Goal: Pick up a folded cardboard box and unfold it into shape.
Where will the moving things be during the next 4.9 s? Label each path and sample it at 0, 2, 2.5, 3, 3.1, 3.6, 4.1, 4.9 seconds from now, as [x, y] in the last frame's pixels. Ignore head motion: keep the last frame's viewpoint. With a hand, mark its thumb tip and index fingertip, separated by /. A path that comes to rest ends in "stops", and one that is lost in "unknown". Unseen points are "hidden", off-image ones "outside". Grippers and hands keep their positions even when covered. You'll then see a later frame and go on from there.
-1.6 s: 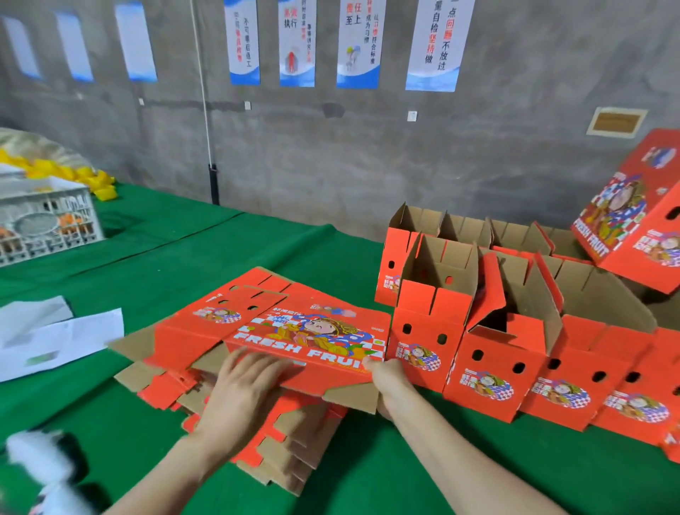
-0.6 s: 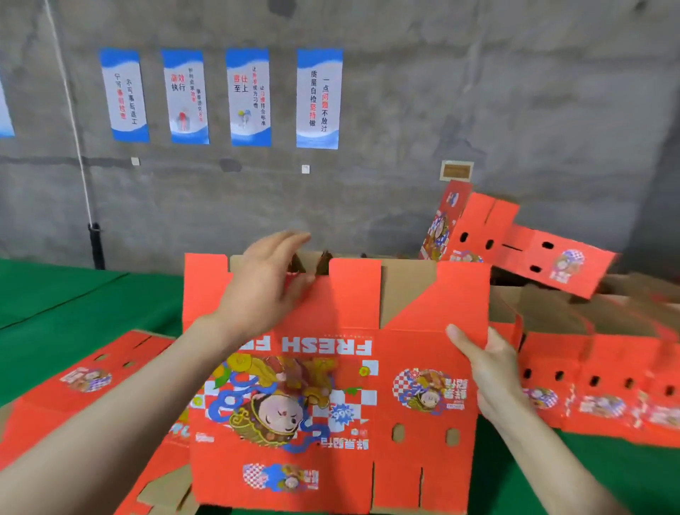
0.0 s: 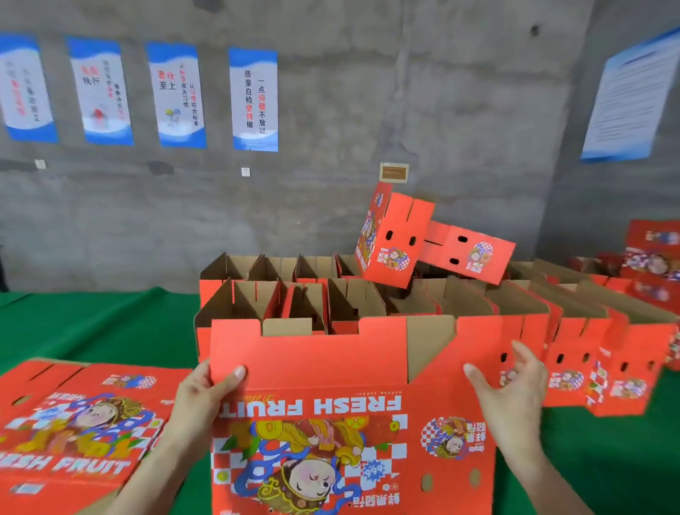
red Fresh Fruit cardboard box: [356, 425] [417, 436] [396, 437] [372, 451] [375, 455] [369, 453] stops
left hand: [245, 373]/[243, 366] [311, 413]/[303, 387] [294, 388]/[296, 353] [291, 388]/[269, 397] [298, 392]/[275, 395] [299, 405]/[295, 361] [289, 406]/[332, 343] [321, 375]/[334, 343]
right hand: [467, 370]/[498, 348] [512, 355]/[498, 372] [490, 350]/[496, 387] [450, 388]/[482, 424] [452, 398]/[469, 412] [437, 421]/[446, 337] [450, 374]/[455, 328] [414, 386]/[400, 395]

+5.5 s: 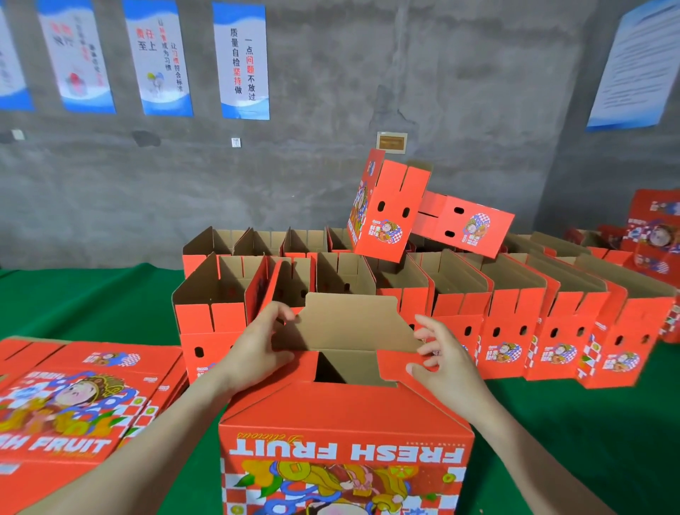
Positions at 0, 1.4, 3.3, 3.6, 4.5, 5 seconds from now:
red Fresh Fruit cardboard box: [345, 435] [343, 461] hidden [366, 450] [370, 411] [351, 283]
left hand: [291, 353]/[295, 320] [314, 391]/[300, 359] unknown
right hand: [406, 364]/[410, 315] [365, 396]/[364, 345] unknown

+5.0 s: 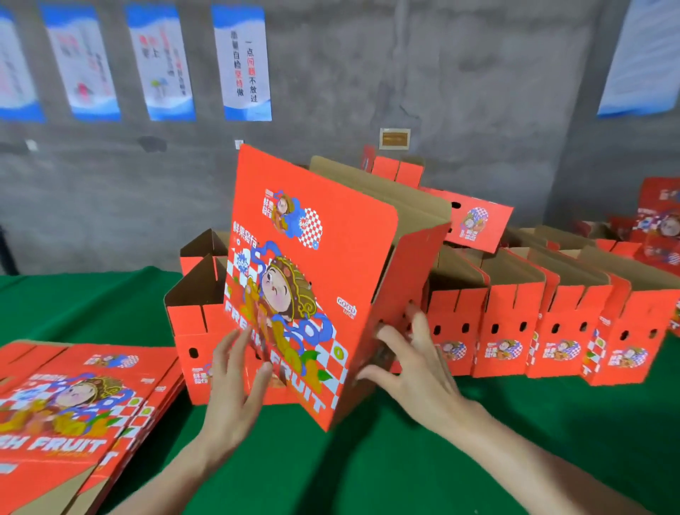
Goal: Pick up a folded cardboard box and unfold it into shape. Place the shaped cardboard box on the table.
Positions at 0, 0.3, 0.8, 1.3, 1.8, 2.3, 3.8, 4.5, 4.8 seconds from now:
red Fresh Fruit cardboard box: [324, 281] [311, 225] [316, 198] [346, 212] [358, 203] [342, 207] stops
red Fresh Fruit cardboard box: [69, 416] [69, 416] hidden hidden hidden hidden [10, 466] outside [36, 313]
left hand: [276, 359]/[250, 327] [292, 280]/[275, 247] [274, 274]/[267, 255] [282, 291]/[278, 270] [281, 290]/[277, 269] [280, 284]/[276, 268] outside/[69, 458] outside outside
right hand: [353, 374]/[367, 335] [320, 278]/[326, 250] [312, 225]/[311, 205] [340, 224]/[334, 204] [354, 221]/[346, 201] [327, 237]/[323, 212] [159, 477]/[159, 453] [124, 396]/[119, 396] [164, 345]/[151, 341]

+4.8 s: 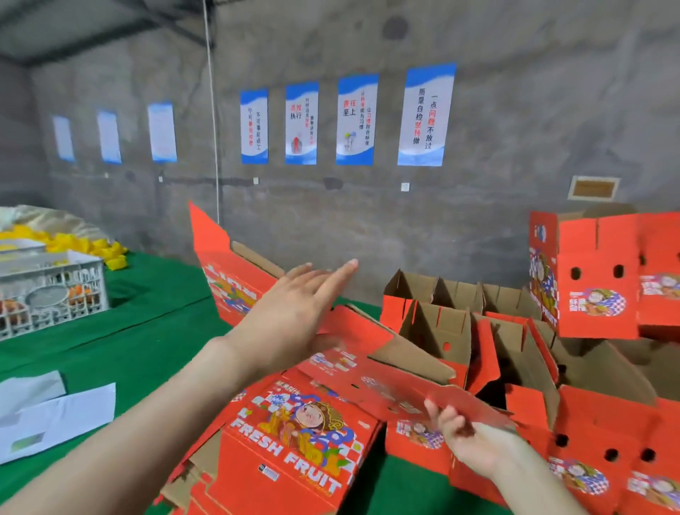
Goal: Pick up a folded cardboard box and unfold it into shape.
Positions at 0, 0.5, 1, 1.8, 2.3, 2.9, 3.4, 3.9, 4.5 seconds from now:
red Fresh Fruit cardboard box: [340, 340] [462, 411] [594, 501] outside outside outside outside outside outside
left hand: [354, 337]/[359, 255] [518, 312]/[490, 272] [662, 413]/[627, 373] [514, 371]/[513, 358] unknown
right hand: [444, 407]/[430, 399] [630, 421]/[618, 409] [661, 470]/outside outside outside outside outside outside outside

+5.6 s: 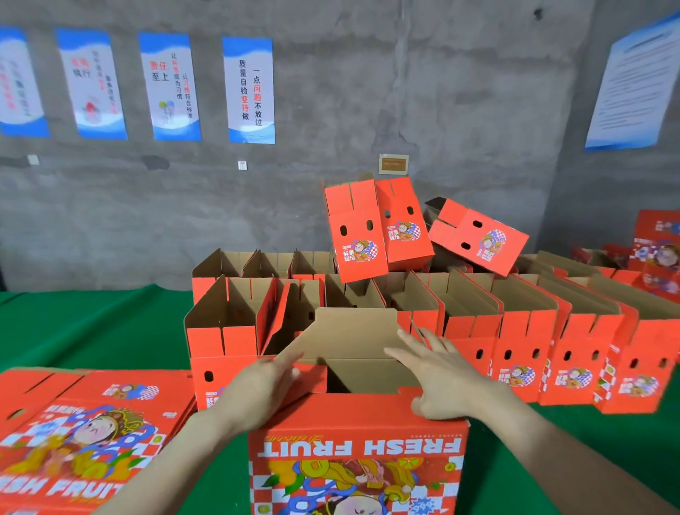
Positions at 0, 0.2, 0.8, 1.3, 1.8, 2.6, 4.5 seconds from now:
red Fresh Fruit cardboard box: [358, 435] [359, 433] [358, 429] [356, 443] [356, 456] [357, 456] [398, 430]
left hand: [298, 367]/[308, 340] [299, 374]/[315, 334] [301, 377]/[311, 341] [318, 367]/[299, 369] [331, 384]/[315, 349] [333, 376]/[319, 348] [299, 448]/[311, 425]
right hand: [414, 399]/[382, 343] [416, 395]/[381, 339] [424, 365]/[408, 363] [409, 360]/[402, 357] [396, 388]/[379, 355] [391, 380]/[383, 357] outside/[493, 390]

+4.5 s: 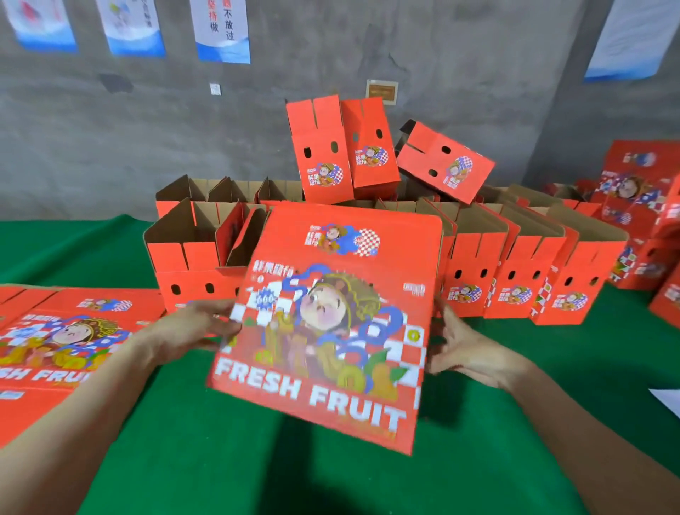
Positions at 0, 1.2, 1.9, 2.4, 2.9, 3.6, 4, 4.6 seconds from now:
red Fresh Fruit cardboard box: [331, 319] [332, 348] [301, 178] [228, 135] [228, 127] [281, 146] [267, 146] [244, 138]
left hand: [243, 332]/[256, 316] [298, 335]/[299, 318] [252, 157]/[257, 129] [178, 175]/[183, 176] [222, 227]/[226, 237] [221, 223]/[215, 238] [214, 227]/[204, 225] [136, 257]/[135, 234]
right hand: [425, 378]/[420, 289] [341, 418]/[370, 406] [318, 296]/[337, 258] [266, 186]/[236, 138] [244, 158]/[225, 119] [290, 176]/[279, 138] [280, 191]/[272, 161] [202, 184]/[199, 177]

